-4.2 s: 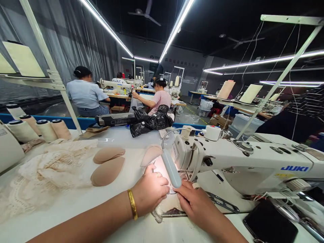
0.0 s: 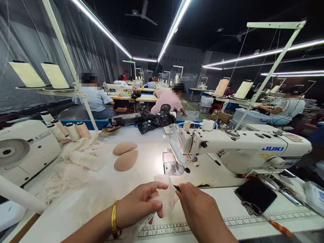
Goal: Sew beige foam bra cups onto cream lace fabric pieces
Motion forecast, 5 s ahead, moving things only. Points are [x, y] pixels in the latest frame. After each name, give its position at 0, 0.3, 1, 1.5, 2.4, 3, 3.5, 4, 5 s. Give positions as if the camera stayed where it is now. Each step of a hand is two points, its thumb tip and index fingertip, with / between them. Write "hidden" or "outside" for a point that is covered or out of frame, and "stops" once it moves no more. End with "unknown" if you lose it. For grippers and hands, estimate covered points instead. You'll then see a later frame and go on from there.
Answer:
black thread snips: [178, 188] [188, 187] [217, 177] stops
cream lace piece: [163, 197] [166, 191] [165, 204] [166, 207] [150, 216] [148, 202] [152, 209] [160, 223] [172, 180]
beige foam bra cup: [126, 161] [126, 161] [126, 161] [126, 161] [126, 161] [129, 158] [151, 191] [161, 207] [172, 176]
left hand: [162, 201]/[165, 187] [135, 173]/[138, 165] [158, 192]/[166, 182] [165, 189]/[163, 192] [160, 191]/[152, 191] [134, 156]/[132, 162] [157, 181]/[153, 186] [171, 206]/[169, 191] [166, 177]/[164, 183]
right hand: [183, 191]/[182, 197] [193, 185]/[191, 178] [172, 191]/[164, 186] [176, 207]/[172, 194] [164, 203]/[169, 199] [165, 182]/[167, 183] [168, 177]/[167, 180] [172, 190]/[172, 194] [182, 177]/[174, 179]

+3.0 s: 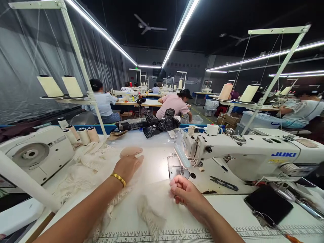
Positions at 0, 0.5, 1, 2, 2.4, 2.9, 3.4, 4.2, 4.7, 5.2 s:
cream lace piece: [154, 206] [158, 213] [167, 226] [177, 185] [178, 186] [178, 184] [178, 183] [176, 181] [159, 193] [158, 197]
beige foam bra cup: [136, 162] [158, 195] [168, 213] [178, 176] [179, 176] [181, 174] [181, 172] [177, 175] [161, 200] [165, 206]
left hand: [141, 160]/[138, 166] [163, 185]/[159, 190] [177, 209]/[175, 194] [171, 182]/[170, 188] [175, 182]/[174, 186] [180, 177]/[179, 179] [180, 176]/[179, 177] [170, 181]/[177, 181] [161, 194]/[165, 194] [165, 198]/[170, 187]
right hand: [170, 187]/[172, 188] [173, 181]/[173, 185] [178, 193]/[177, 197] [188, 182]/[179, 184] [189, 182]/[179, 184] [190, 180]/[184, 182] [191, 182]/[186, 185] [179, 179]/[178, 174] [172, 208]/[171, 201] [179, 200]/[176, 179]

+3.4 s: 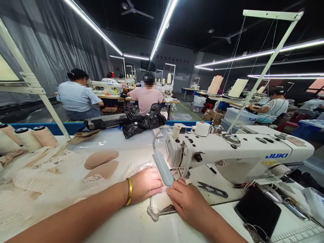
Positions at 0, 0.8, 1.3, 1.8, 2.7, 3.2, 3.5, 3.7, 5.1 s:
cream lace piece: [159, 197] [156, 201] [125, 233] outside [131, 229] outside [159, 237] [169, 232] [165, 217]
beige foam bra cup: [161, 190] [153, 201] outside outside outside outside [161, 215] [165, 207] [163, 196]
left hand: [162, 190]/[162, 189] [147, 201]/[157, 201] outside/[134, 233] outside/[141, 223] [138, 226]/[145, 215] outside [145, 230]/[152, 242] [148, 227]/[161, 236] [150, 206]/[155, 210]
right hand: [175, 195]/[170, 199] [159, 198]/[159, 189] outside/[146, 237] outside/[155, 200] [153, 242]/[164, 194] unknown

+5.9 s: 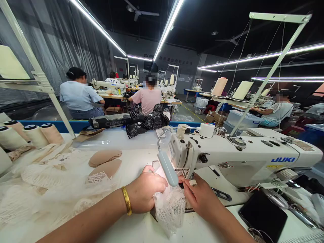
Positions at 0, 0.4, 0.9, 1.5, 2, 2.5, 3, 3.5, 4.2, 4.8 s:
cream lace piece: [170, 208] [170, 206] [168, 207] [171, 200] [174, 200] [170, 197] [170, 197] [172, 196] [168, 191] [159, 180]
beige foam bra cup: [163, 178] [162, 177] [161, 177] [164, 202] [165, 197] [164, 189] [163, 188] [163, 187] [162, 186] [160, 179]
left hand: [154, 196]/[155, 199] [154, 195]/[158, 199] [152, 198]/[157, 199] [157, 220]/[160, 208] [159, 198]/[167, 203] [156, 188]/[164, 193] [155, 190]/[165, 194] [158, 188]/[165, 193] [159, 191]/[168, 190] [166, 205]/[162, 206]
right hand: [187, 184]/[179, 184] [188, 184]/[180, 184] [186, 187]/[179, 189] [184, 192]/[181, 198] [180, 191]/[172, 195] [179, 190]/[170, 184] [183, 186]/[178, 188] [184, 182]/[179, 182] [184, 184]/[179, 184] [178, 199]/[175, 206]

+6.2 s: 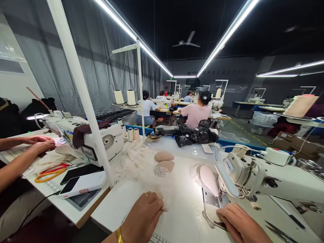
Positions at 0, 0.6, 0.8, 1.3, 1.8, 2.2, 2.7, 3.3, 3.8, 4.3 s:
cream lace piece: [158, 196] [167, 206] [164, 197] [156, 189] [191, 227] [182, 225] [184, 215] [181, 219] [182, 215] hidden
beige foam bra cup: [164, 156] [164, 156] [164, 156] [164, 156] [164, 156] [164, 156] [164, 156] [167, 154] [166, 154] [183, 173]
left hand: [159, 209]/[164, 212] [156, 172]/[153, 179] [144, 156]/[143, 160] [155, 167]/[156, 176] [187, 231]/[186, 215] [188, 190]/[187, 208] [170, 158]/[168, 154] [168, 155]/[167, 152] [167, 156]/[167, 152] [179, 159]/[178, 164]
right hand: [220, 217]/[215, 219] [195, 236]/[188, 230] [179, 219]/[174, 215] [180, 191]/[178, 182] [200, 198]/[206, 214] [204, 212]/[206, 218] [209, 215]/[205, 207] [205, 200]/[207, 207] [210, 194]/[205, 205] unknown

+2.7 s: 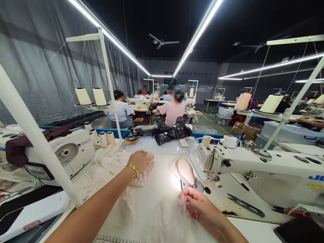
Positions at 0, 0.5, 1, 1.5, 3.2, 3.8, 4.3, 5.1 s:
cream lace piece: [167, 215] [164, 219] [164, 216] hidden [174, 220] [170, 241] [171, 188] [187, 197]
beige foam bra cup: [148, 156] [147, 156] [146, 157] [162, 174] [169, 219] [172, 231] [176, 193] [193, 194]
left hand: [150, 160]/[148, 157] [148, 158]/[147, 154] [147, 158]/[147, 155] [157, 161]/[157, 165] outside/[179, 233] [178, 226]/[181, 211] [169, 199]/[165, 201] [189, 195]/[188, 200]
right hand: [186, 208]/[182, 201] [182, 195]/[185, 201] [185, 188]/[183, 199] unknown

